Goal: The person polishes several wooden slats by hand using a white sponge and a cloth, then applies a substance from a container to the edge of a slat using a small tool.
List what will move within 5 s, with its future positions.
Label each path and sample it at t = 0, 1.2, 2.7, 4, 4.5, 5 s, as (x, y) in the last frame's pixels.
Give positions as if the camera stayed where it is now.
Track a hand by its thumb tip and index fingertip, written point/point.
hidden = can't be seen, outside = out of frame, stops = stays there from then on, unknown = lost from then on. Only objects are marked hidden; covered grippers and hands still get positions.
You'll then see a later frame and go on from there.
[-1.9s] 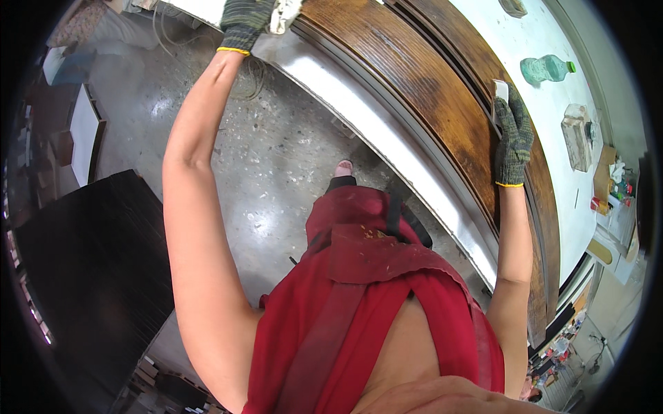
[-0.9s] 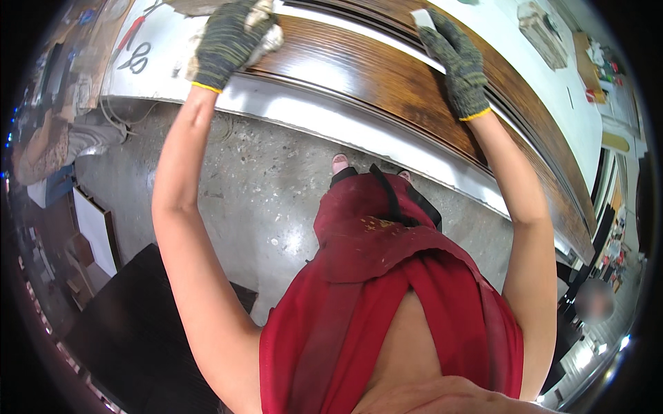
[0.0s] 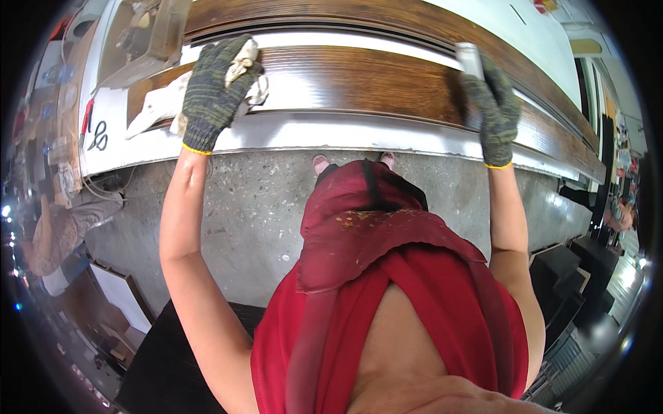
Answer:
stained white cloth: (212, 88) (522, 150) (541, 122) (573, 137) (549, 126) (593, 152)
white sanding sponge: (469, 60) (519, 99) (407, 30) (468, 49) (515, 82) (421, 31)
left hand: (251, 74)/(251, 43) (507, 126)/(493, 79) (417, 36)/(403, 26) (479, 58)/(462, 41) (513, 95)/(517, 81) (436, 38)/(406, 9)
right hand: (467, 82)/(478, 57) (529, 133)/(537, 103) (554, 138)/(565, 135) (576, 138)/(572, 129) (551, 133)/(558, 122) (596, 161)/(597, 157)

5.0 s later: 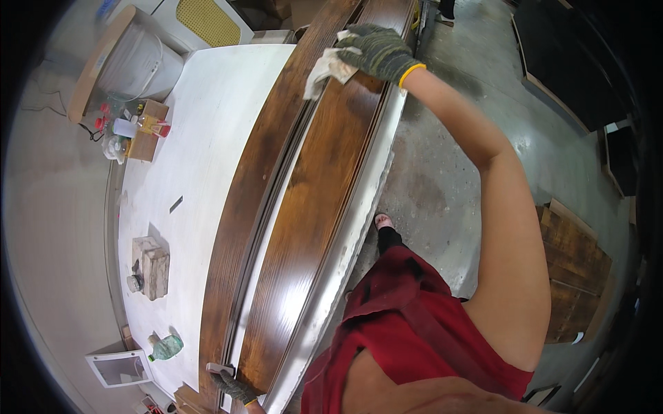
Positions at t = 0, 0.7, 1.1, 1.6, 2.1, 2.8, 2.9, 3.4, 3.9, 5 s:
stained white cloth: (334, 64) (316, 151) (357, 9) (347, 58) (363, 37) (370, 71) (335, 114) (360, 87) (292, 347) (353, 324)
white sanding sponge: (220, 369) (239, 297) (238, 305) (238, 305) (237, 310) (241, 299) (240, 296) (237, 303) (211, 310) (316, 292)
long brown wooden slat: (308, 212) (308, 212) (308, 212) (308, 212) (308, 212) (308, 212) (308, 212) (308, 212) (308, 212) (301, 229)
left hand: (221, 370)/(209, 369) (252, 297)/(237, 286) (249, 302)/(231, 293) (251, 303)/(235, 294) (245, 308)/(230, 298) (258, 297)/(246, 288) (260, 293)/(248, 286) (237, 311)/(231, 290) (215, 319)/(206, 294) (319, 326)/(267, 285)
right hand: (349, 53)/(343, 45) (324, 145)/(311, 118) outside (353, 59)/(344, 44) (380, 35)/(377, 15) (365, 64)/(358, 47) (344, 160)/(328, 131) (346, 81)/(342, 64) (313, 354)/(290, 347) (338, 309)/(315, 276)

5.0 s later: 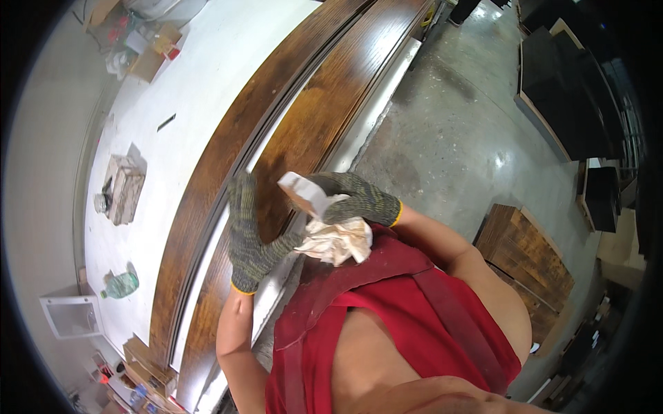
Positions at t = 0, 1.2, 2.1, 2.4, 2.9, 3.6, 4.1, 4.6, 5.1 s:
stained white cloth: (337, 239) (381, 184) (383, 182) (383, 189) (382, 190) (431, 161) (337, 202) (327, 194) (323, 153)
white sanding sponge: (305, 195) (386, 134) (391, 133) (391, 140) (388, 142) (422, 98) (288, 196) (276, 226) (276, 226)
long brown wooden slat: (290, 155) (285, 162) (228, 156) (238, 146) (244, 131) (227, 188) stops
long brown wooden slat: hidden hidden hidden hidden (293, 183) (293, 183) (293, 183) (293, 183) (262, 208)
stack of brown wooden slats: hidden hidden (299, 157) (299, 157) (299, 157) (250, 257) (252, 266) (255, 256) (273, 259)
left hand: (301, 235)/(256, 178) (272, 247)/(249, 200) (215, 210)/(230, 182) (205, 194)/(215, 182) (194, 143)/(203, 141) (218, 256)/(213, 239) (224, 269)/(215, 257) (210, 284)/(203, 274) (231, 277)/(222, 258)
right hand: (326, 213)/(305, 181) (393, 151)/(377, 136) (396, 150)/(380, 139) (392, 155)/(379, 145) (395, 156)/(380, 146) (431, 139)/(433, 123) (316, 194)/(274, 172) (325, 200)/(282, 176) (307, 120)/(299, 114)

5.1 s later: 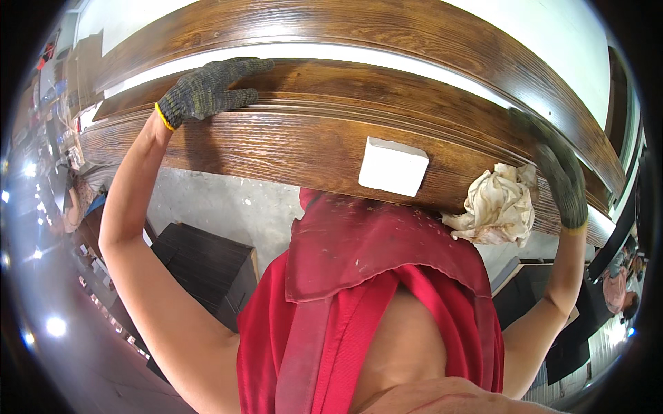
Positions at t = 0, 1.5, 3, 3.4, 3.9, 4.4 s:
long brown wooden slat: (373, 81) (366, 76) (339, 11) (353, 15) (419, 25) (437, 41)
left hand: (254, 98)/(266, 64) (274, 79)/(282, 56) outside (304, 44)/outside (286, 48)/outside (267, 58)/outside
right hand: (531, 164)/(523, 123) (488, 121)/(486, 100) (532, 92)/(531, 51) (522, 116)/(527, 49) (513, 104)/(518, 41) (501, 98)/(497, 32)

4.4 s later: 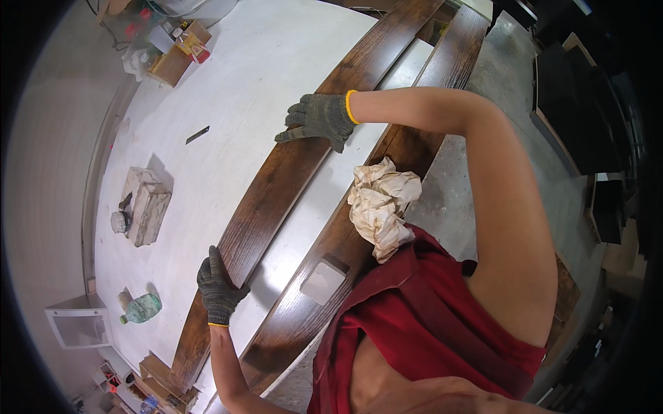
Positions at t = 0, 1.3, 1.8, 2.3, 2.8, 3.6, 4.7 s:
stained white cloth: (382, 205) (373, 223) (381, 210) (373, 172) (330, 254) (307, 305) (271, 348)
white sanding sponge: (322, 282) (322, 282) (317, 276) (242, 277) (216, 258) (239, 360) (269, 403)
long brown wooden slat: (280, 184) (206, 332) stops
stack of brown wooden slats: (342, 248) (342, 248) (342, 248) (342, 248) (308, 289) (294, 326) (237, 381)
left hand: (245, 286)/(211, 247) (336, 319)/(284, 277) (327, 286)/(296, 262) (268, 289)/(248, 274) (231, 262)/(218, 246) (248, 369)/(235, 337) (281, 404)/(268, 386)
right hand: (337, 146)/(278, 138) (377, 235)/(352, 194) (377, 220)/(359, 188) (371, 177)/(358, 152) (355, 265)/(322, 259) (322, 304)/(296, 316) (278, 338)/(261, 350)

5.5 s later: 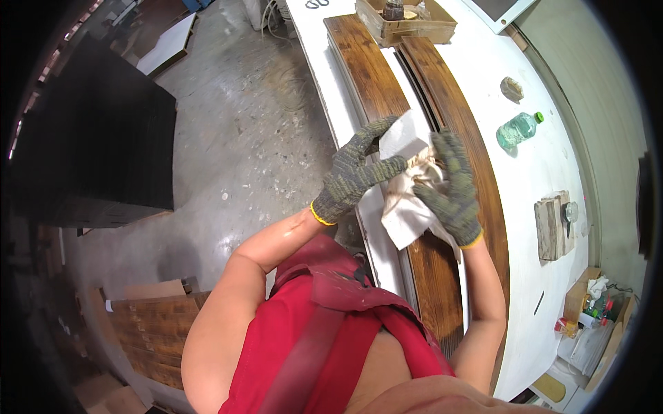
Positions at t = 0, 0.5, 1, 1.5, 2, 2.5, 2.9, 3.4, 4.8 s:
stained white cloth: (416, 202) (401, 162) (418, 191) (387, 96) (382, 89) (383, 85) (381, 83) (380, 81) (381, 88)
white sanding sponge: (405, 137) (412, 99) (428, 54) (347, 19) (361, 14) (330, 21) (322, 23) (330, 14) (359, 18)
left hand: (403, 166)/(395, 123) (404, 124)/(402, 68) (420, 217)/(450, 205) (401, 135)/(418, 124) (407, 131)/(411, 123) (403, 129)/(419, 116) (403, 126)/(417, 117) (403, 122)/(418, 118) (391, 136)/(408, 121)
right hand: (412, 185)/(435, 137) (410, 116)/(420, 81) (449, 49)/(425, 50) (348, 28)/(351, 15) (357, 13)/(366, 13) (330, 25)/(335, 16) (327, 25)/(330, 19) (331, 15)/(337, 10) (360, 21)/(366, 17)

